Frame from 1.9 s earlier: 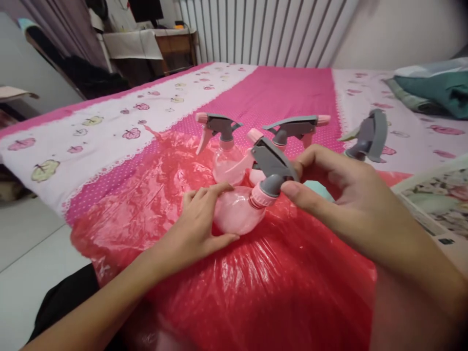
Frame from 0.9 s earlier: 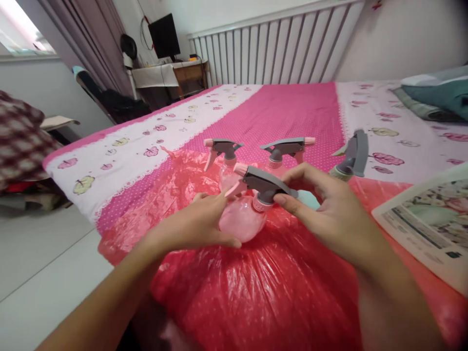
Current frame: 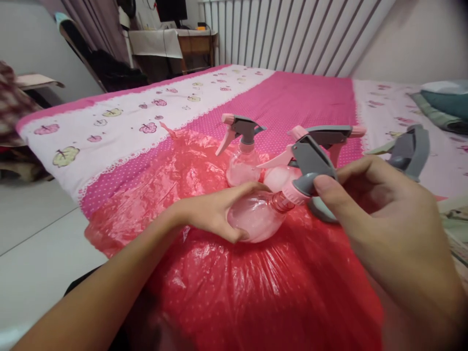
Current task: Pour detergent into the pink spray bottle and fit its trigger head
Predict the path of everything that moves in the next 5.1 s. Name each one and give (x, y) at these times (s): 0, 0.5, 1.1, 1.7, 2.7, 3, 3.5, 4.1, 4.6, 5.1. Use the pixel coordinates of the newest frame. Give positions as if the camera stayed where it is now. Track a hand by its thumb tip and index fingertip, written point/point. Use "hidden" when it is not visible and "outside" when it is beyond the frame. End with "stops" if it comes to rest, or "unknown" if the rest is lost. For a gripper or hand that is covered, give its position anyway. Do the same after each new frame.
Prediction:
pink translucent spray bottle: (256, 216) (255, 221) (257, 222) stops
grey and pink trigger head: (310, 162) (294, 172) (364, 148) (355, 161) (328, 168) (342, 158) (329, 164) (322, 170) (311, 177) (309, 181)
left hand: (244, 244)/(273, 193) (262, 238)/(278, 196) (271, 227)/(276, 199) (271, 225)/(280, 203) (269, 229)/(279, 200) (269, 230)/(280, 201) (270, 228)/(279, 200) (273, 229)/(280, 200) (273, 227)/(279, 196) (274, 226)/(282, 194)
right hand: (310, 177)/(323, 190) (304, 185)/(318, 199) (367, 169)/(376, 186) (340, 175)/(345, 188) (310, 197)/(347, 205) (332, 181)/(350, 192) (319, 184)/(347, 194) (323, 188)/(344, 192) (317, 190)/(335, 197) (323, 195)/(329, 195)

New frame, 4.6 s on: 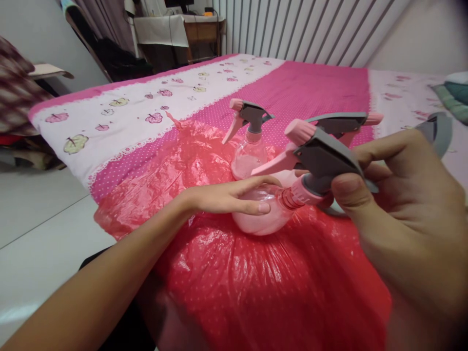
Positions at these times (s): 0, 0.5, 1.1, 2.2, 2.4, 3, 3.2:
grey and pink trigger head: (322, 159) (319, 163) (310, 170) (315, 158) (318, 157) (320, 160) (320, 162)
left hand: (278, 211)/(285, 185) (279, 210)/(288, 182) (284, 209)/(295, 179) (278, 204)/(289, 180) (278, 204)/(289, 178) (278, 208)/(286, 180) (277, 206)/(284, 182)
right hand: (328, 170)/(345, 179) (333, 176)/(340, 176) (318, 185)/(326, 186) (327, 184)/(321, 185) (326, 186)/(335, 153) (328, 177)/(308, 151) (333, 173)/(310, 152)

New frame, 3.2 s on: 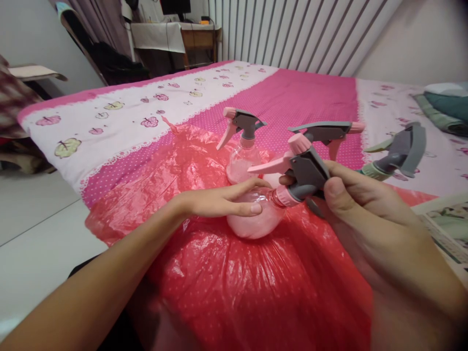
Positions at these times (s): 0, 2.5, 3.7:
right hand: (318, 180)/(297, 160) (313, 177)/(314, 175) (319, 184)/(319, 171)

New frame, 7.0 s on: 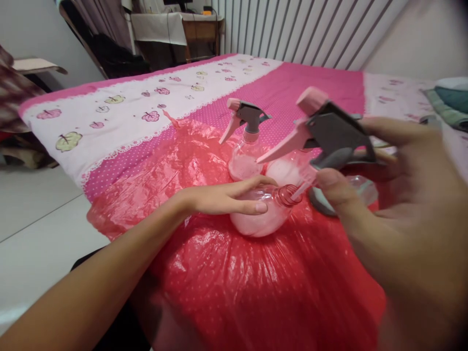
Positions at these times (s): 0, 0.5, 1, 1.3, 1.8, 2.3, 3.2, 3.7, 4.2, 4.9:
grey and pink trigger head: hidden (355, 120) (386, 110) (373, 122) (376, 145) (347, 149) (388, 140) (337, 147) (329, 142) (323, 149)
left hand: (274, 212)/(278, 185) (274, 211)/(277, 186) (275, 210)/(278, 186) (275, 212)/(281, 188) (276, 210)/(285, 180) (277, 208)/(284, 180) (271, 196)/(272, 174) (275, 201)/(282, 177) (277, 203)/(284, 178) (278, 205)/(287, 178)

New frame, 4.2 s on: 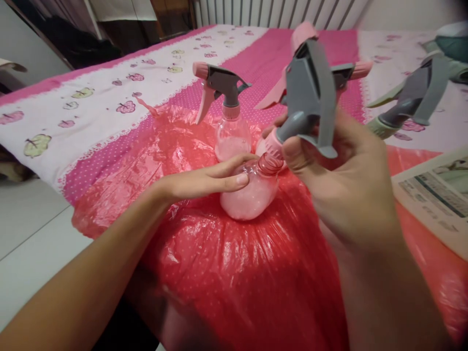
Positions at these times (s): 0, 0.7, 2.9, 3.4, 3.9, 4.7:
grey and pink trigger head: (307, 93) (302, 105) (307, 101) (320, 98) (293, 124) (340, 112)
right hand: (280, 135)/(283, 134) (280, 135)/(285, 137) (285, 137)/(286, 137) (302, 122)/(304, 132) (271, 147)/(278, 155) (308, 115)/(319, 139)

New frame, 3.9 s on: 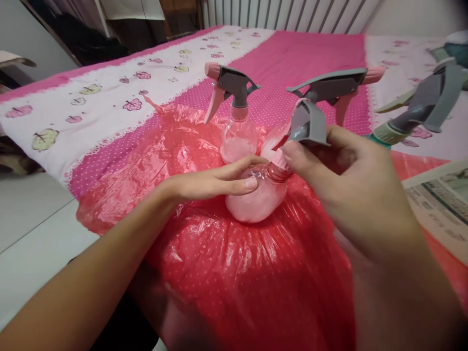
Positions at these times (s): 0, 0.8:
grey and pink trigger head: (306, 125) (354, 115)
right hand: (282, 147)/(288, 156) (321, 117)/(331, 141)

